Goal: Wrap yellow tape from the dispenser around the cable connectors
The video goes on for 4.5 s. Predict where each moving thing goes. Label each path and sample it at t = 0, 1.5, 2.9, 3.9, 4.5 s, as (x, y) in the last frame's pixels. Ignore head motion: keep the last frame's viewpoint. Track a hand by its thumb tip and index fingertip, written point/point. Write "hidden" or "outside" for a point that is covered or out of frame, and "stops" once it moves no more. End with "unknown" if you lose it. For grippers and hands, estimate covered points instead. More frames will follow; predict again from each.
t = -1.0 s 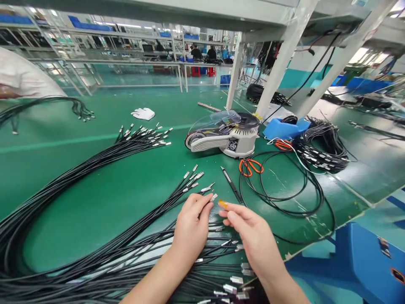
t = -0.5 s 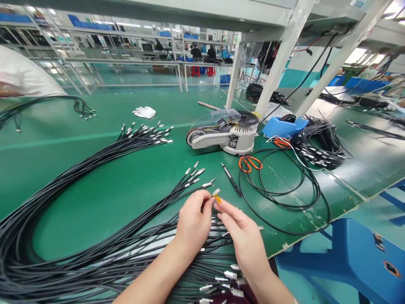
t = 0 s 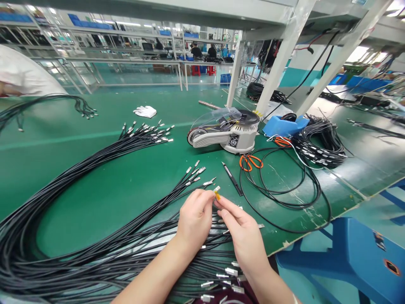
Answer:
black cable with metal connector: (216, 190) (216, 187) (221, 197) (221, 199) (223, 205)
left hand: (211, 198)/(216, 200) (215, 194)/(213, 201) (218, 200)/(218, 202) (222, 202)/(224, 197) (222, 202)/(221, 211)
right hand: (221, 210)/(216, 198) (218, 194)/(214, 195) (235, 194)/(223, 186) (228, 197)/(228, 200) (228, 202)/(226, 206)

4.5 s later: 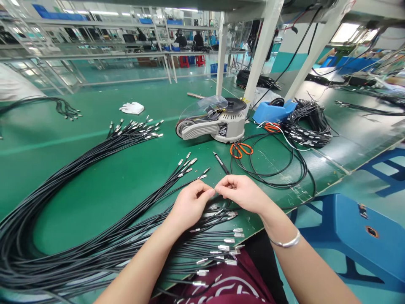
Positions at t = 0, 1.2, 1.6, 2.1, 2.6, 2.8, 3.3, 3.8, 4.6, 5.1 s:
black cable with metal connector: (214, 192) (212, 195) (213, 194) (217, 196) (219, 198) (220, 199) (221, 204) (202, 177) (200, 175) (198, 174)
black cable with metal connector: hidden hidden hidden hidden hidden hidden hidden (228, 197) (215, 172) (214, 177)
left hand: (212, 189)/(212, 197) (211, 197)/(210, 199) (217, 196)/(212, 202) (219, 198)/(215, 206) (219, 198)/(218, 206) (220, 198)/(219, 205) (217, 199)/(216, 206) (201, 177)/(201, 179) (209, 179)/(212, 178) (212, 180)/(215, 179)
right hand: (217, 189)/(217, 192) (218, 191)/(220, 195) (219, 191)/(221, 195) (223, 194)/(224, 197) (223, 196)/(223, 199) (223, 198)/(223, 201) (225, 204)/(225, 208) (229, 184)/(228, 188) (222, 169)/(224, 175) (241, 125)/(238, 133)

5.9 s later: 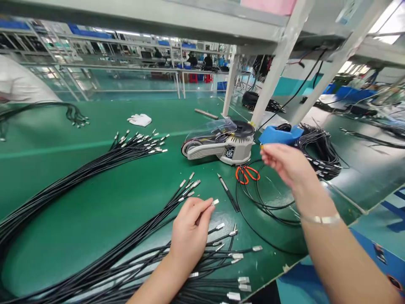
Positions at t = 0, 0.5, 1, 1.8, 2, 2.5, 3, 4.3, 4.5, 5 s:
black cable with metal connector: (215, 203) (219, 205) (221, 207) (220, 205) (220, 203) (219, 203) (217, 202) (220, 206) (220, 206) (222, 209)
piece of yellow tape: (261, 147) (226, 217) (222, 217) (221, 215) (220, 214) (219, 208) (215, 204) (218, 209) (218, 209) (220, 213)
left hand: (212, 208)/(214, 201) (214, 213)/(217, 209) (213, 219)/(219, 218) (212, 219)/(220, 208) (212, 218)/(218, 205) (212, 215)/(215, 207) (212, 213)/(213, 209) (218, 213)/(215, 218) (219, 214)/(215, 219) (222, 218)/(217, 228)
right hand: (261, 147)/(260, 149) (232, 241)/(227, 220) (226, 243)/(224, 220) (226, 237)/(221, 217) (226, 235)/(220, 215) (235, 227)/(229, 215) (225, 217)/(222, 219) (223, 216)/(220, 217) (223, 215)/(220, 216) (225, 217)/(222, 220)

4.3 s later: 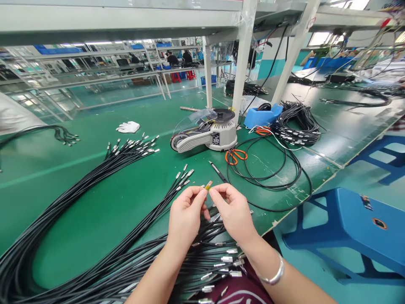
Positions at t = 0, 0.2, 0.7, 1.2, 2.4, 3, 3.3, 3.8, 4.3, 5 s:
black cable with metal connector: (209, 185) (209, 185) (210, 186) (212, 205) (219, 206) (228, 207) (229, 206) (231, 206) (232, 216) hidden
piece of yellow tape: (208, 187) (207, 188) (209, 190) (212, 205) (226, 201) (230, 205) (231, 205) hidden hidden hidden
left hand: (207, 190)/(207, 196) (208, 190)/(207, 197) (210, 193)/(208, 202) (213, 206)/(211, 215) (210, 214)/(211, 216) (229, 209)/(225, 220) (230, 207)/(227, 218) (231, 209)/(229, 220) (227, 211)/(226, 221) (194, 192)/(198, 194)
right hand: (212, 192)/(211, 194) (212, 191)/(211, 194) (213, 192)/(212, 196) (216, 202)/(214, 204) (231, 198)/(231, 201) (233, 201)/(234, 206) (234, 201)/(236, 207) (236, 206)/(236, 210) (236, 214)/(238, 220) (242, 113)/(243, 119)

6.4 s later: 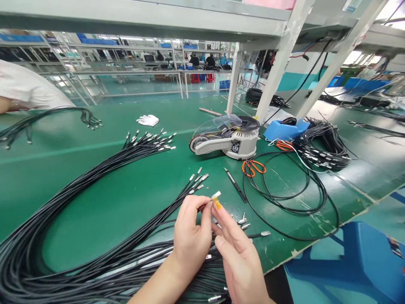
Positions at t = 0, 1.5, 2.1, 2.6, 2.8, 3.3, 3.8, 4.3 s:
black cable with metal connector: (215, 196) (215, 195) (214, 194) (210, 190) (215, 193) (215, 196) (214, 197) (215, 213)
piece of yellow tape: (218, 204) (216, 203) (215, 203) (209, 195) (215, 198) (215, 199) (213, 198) (214, 215)
left hand: (209, 208)/(210, 204) (207, 209)/(214, 204) (206, 208)/(213, 198) (202, 204)/(206, 192) (208, 208)/(210, 198) (208, 203)/(210, 203) (212, 202)/(209, 208) (213, 220)/(211, 228)
right hand: (219, 236)/(219, 209) (218, 234)/(217, 207) (219, 232)/(216, 207) (224, 218)/(217, 208) (221, 201)/(218, 205) (217, 204)/(216, 207) (217, 204)/(215, 207) (218, 214)/(215, 212)

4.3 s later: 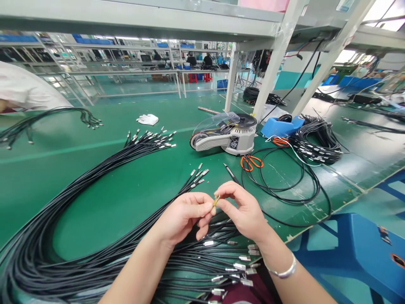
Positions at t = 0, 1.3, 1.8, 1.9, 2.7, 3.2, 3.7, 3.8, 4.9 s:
black cable with metal connector: (216, 201) (231, 207) (223, 209) (226, 208) (232, 211) (234, 211) (200, 179) (200, 178) hidden
black cable with metal connector: hidden hidden hidden hidden hidden hidden (240, 244) (246, 227) hidden
piece of yellow tape: (215, 203) hidden (229, 206) (231, 207) (234, 211) hidden hidden hidden hidden
left hand: (214, 206)/(212, 214) (230, 204)/(226, 213) (219, 212)/(219, 217) (224, 212)/(222, 217) (233, 213)/(227, 227) (232, 214)/(231, 226) (203, 183)/(203, 186) (198, 182)/(198, 185) unknown
right hand: (219, 202)/(216, 200) (232, 206)/(233, 210) (235, 205)/(235, 211) (235, 205)/(237, 211) (237, 210)/(238, 215) (236, 214)/(240, 221) (249, 235)/(257, 249) (254, 227)/(262, 244) (251, 109)/(254, 109)

